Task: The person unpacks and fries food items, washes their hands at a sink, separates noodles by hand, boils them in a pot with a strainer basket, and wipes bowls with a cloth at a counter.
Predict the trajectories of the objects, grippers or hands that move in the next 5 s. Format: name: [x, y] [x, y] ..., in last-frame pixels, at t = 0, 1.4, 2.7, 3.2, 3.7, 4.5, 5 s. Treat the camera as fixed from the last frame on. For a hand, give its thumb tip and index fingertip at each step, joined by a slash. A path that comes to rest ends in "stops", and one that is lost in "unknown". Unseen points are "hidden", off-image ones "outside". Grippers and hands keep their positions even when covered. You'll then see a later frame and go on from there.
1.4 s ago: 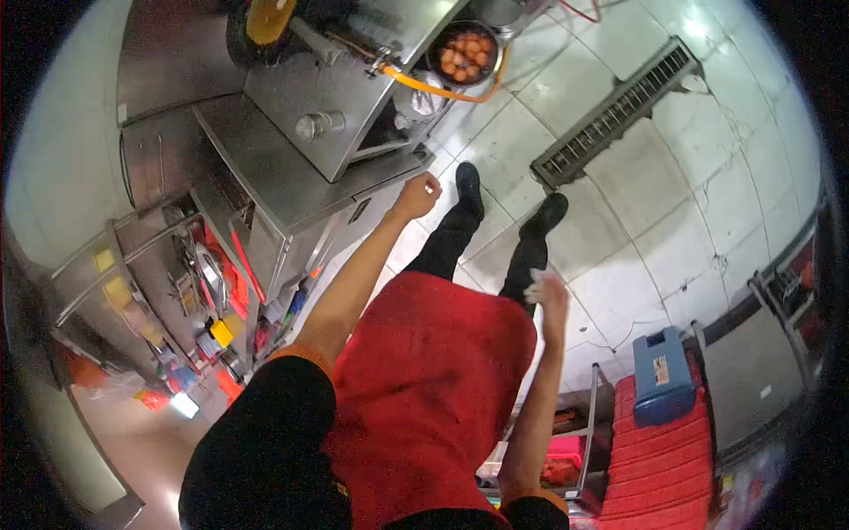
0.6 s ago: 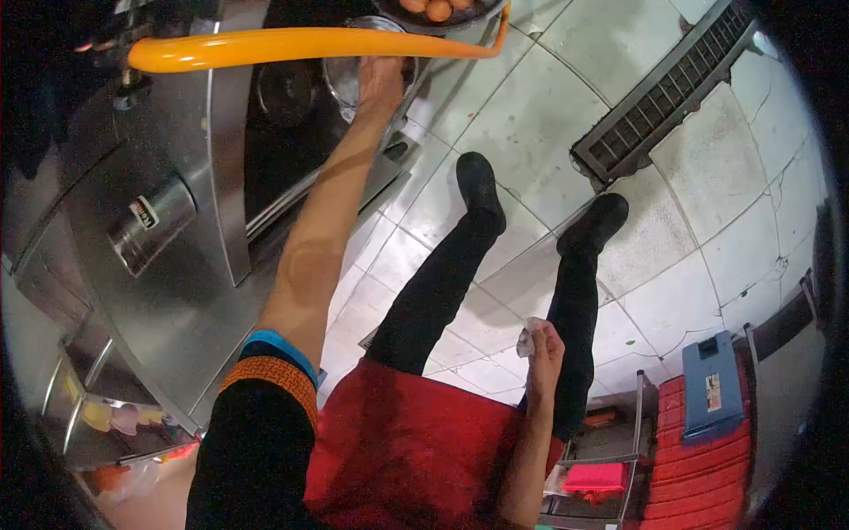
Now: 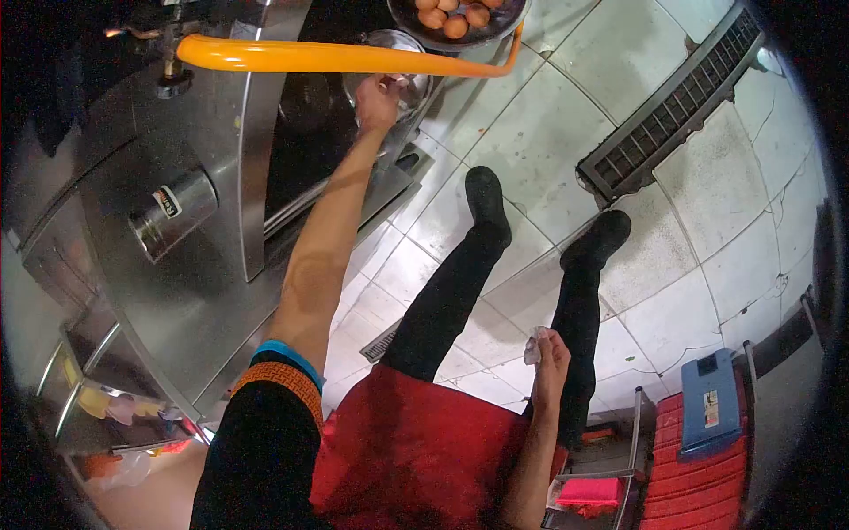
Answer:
small crumpled white wrapper: [535, 347] [537, 344] [543, 347] [551, 354] hidden hidden hidden
left hand: [400, 85]/[398, 75] [410, 83]/[409, 63] [406, 86]/[409, 67] [403, 109]/[388, 69] [358, 366]/[339, 321] unknown
right hand: [542, 332]/[534, 335] [547, 331]/[537, 332] [554, 330]/[544, 333] [568, 338]/[557, 336] unknown

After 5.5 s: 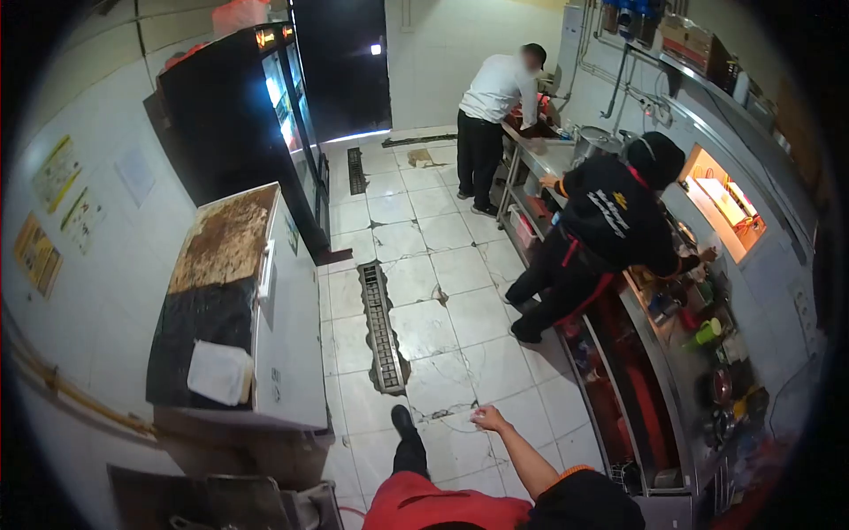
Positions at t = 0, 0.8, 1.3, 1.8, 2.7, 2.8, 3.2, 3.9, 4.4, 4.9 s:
small crumpled white wrapper: [478, 415] [455, 244] [445, 184] [457, 194] [450, 97] [458, 93] [485, 119] hidden hidden hidden
left hand: [361, 501]/[360, 506] [341, 251]/[337, 246] [357, 215]/[352, 219] [383, 113]/[381, 114] [400, 111]/[399, 113] [407, 98]/[406, 100] [433, 77]/[432, 78] [472, 86]/[473, 87] [533, 75]/[534, 77] [550, 75]/[551, 77]
right hand: [469, 419]/[474, 414] [467, 307]/[469, 312] [439, 182]/[441, 185] [448, 193]/[450, 195] [450, 96]/[449, 97] [459, 92]/[457, 93] [488, 116]/[487, 122] [503, 96]/[502, 99] [533, 106]/[532, 107] [576, 73]/[582, 73]

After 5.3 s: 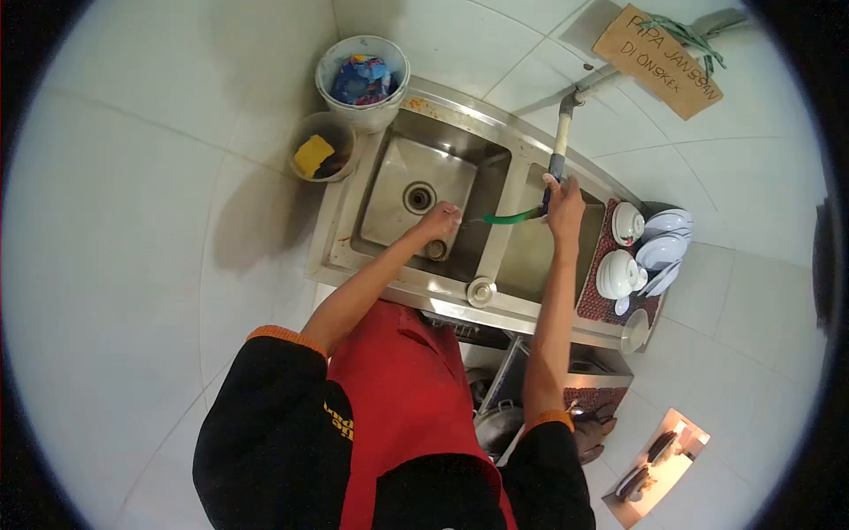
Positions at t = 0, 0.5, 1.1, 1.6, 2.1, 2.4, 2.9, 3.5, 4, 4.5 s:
red tap handle: [552, 193] [563, 208] [563, 208] [563, 208] [563, 208] [563, 208] [563, 208] [563, 208] [563, 208] [559, 199]
left hand: [461, 211]/[462, 212] [461, 202]/[466, 205] [477, 211]/[478, 219] [480, 213]/[486, 209] [475, 208]/[484, 212] [479, 204]/[485, 210] [468, 209]/[481, 210] [476, 216]/[483, 213] [475, 210]/[476, 206] [465, 220]/[462, 205]
right hand: [547, 177]/[568, 178] [495, 228]/[493, 224] [487, 214]/[486, 212] [486, 215]/[485, 208] [494, 217]/[493, 218] [493, 227]/[494, 226] [486, 219]/[488, 225] [487, 222]/[489, 217] [537, 230]/[562, 225] [573, 213]/[584, 203]

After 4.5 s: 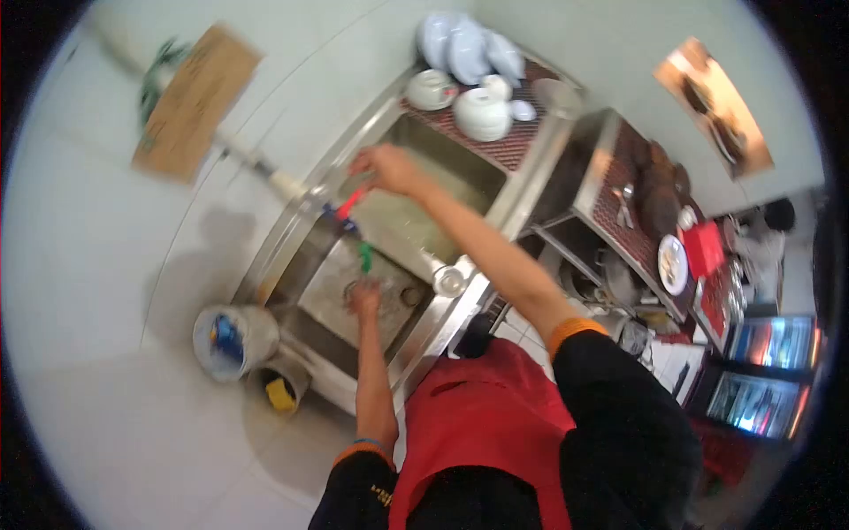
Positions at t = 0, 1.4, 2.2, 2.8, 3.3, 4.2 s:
left hand: [374, 280]/[361, 277] [525, 344]/[519, 336] [683, 378]/[681, 376] [671, 367]/[667, 363] [735, 373]/[732, 372] [733, 316]/[730, 318]
right hand: [367, 192]/[359, 177] [529, 464]/[520, 460] [589, 459]/[585, 457] [685, 427]/[685, 426] [688, 419]/[685, 419] [752, 329]/[752, 329]

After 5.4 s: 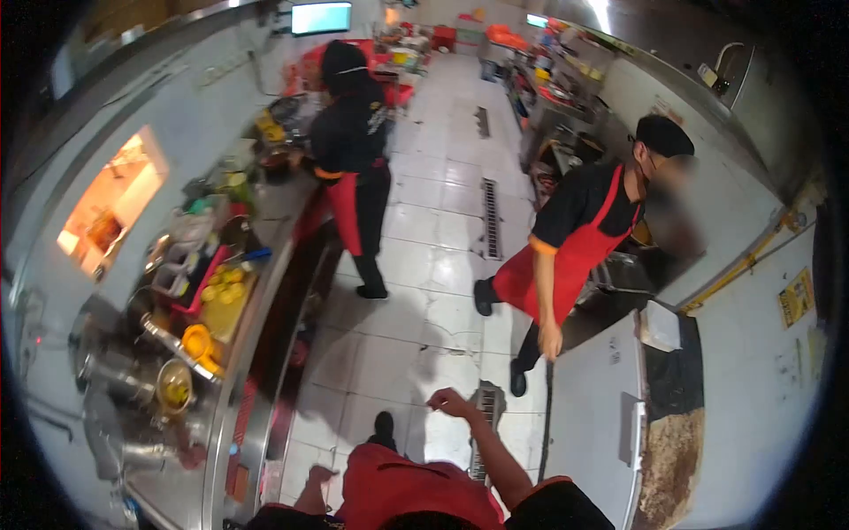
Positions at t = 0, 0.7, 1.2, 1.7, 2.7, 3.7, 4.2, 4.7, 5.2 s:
left hand: [347, 474]/[334, 478] [487, 238]/[488, 233] [479, 191]/[480, 191] [511, 145]/[510, 146] [532, 101]/[534, 100] [477, 79]/[475, 78] [454, 79]/[453, 79] [430, 63]/[429, 63] [418, 59]/[416, 59]
right hand: [431, 403]/[430, 404] [450, 152]/[449, 155] [479, 102]/[476, 107] [512, 77]/[509, 77] [497, 58]/[494, 57] [482, 33]/[479, 36] [455, 42]/[454, 41] [442, 31]/[439, 31] [430, 32]/[429, 35]

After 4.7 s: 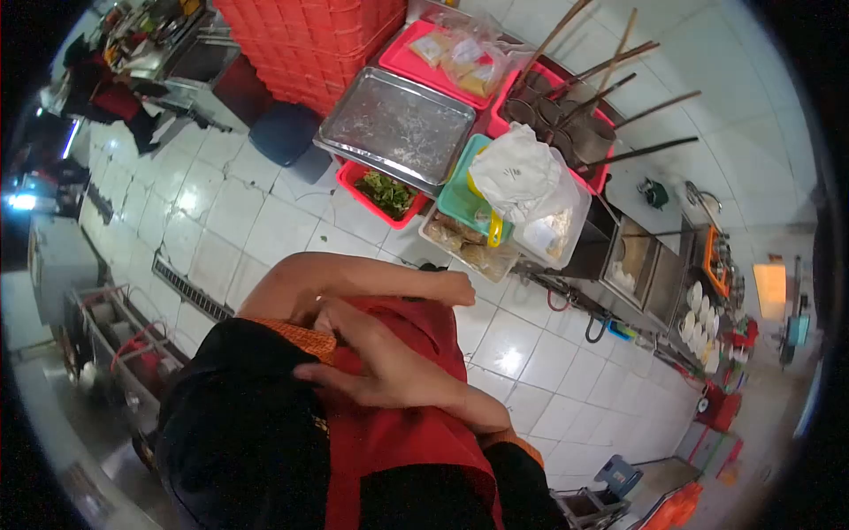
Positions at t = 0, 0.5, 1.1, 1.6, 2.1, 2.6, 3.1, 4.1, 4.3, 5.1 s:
clear plastic bag of yellow food: [480, 74] [480, 74] [480, 74] [480, 74] [480, 74] [480, 74] [480, 74] [487, 51] [467, 36] [398, 121]
left hand: [456, 302]/[458, 300] [472, 249]/[476, 243] [439, 174]/[449, 168] [476, 147]/[482, 140] [528, 116]/[529, 110] [522, 148]/[521, 143] [490, 114]/[487, 112] [402, 82]/[394, 84] [404, 61]/[401, 59] [389, 103]/[399, 114]
right hand: [305, 374]/[318, 343] [321, 235]/[293, 223] [306, 49]/[296, 65] [298, 60]/[288, 70] [327, 19]/[330, 24] [237, 34]/[246, 31] [323, 8]/outside [496, 51]/[498, 49] [485, 30]/[483, 23] [403, 113]/[430, 112]

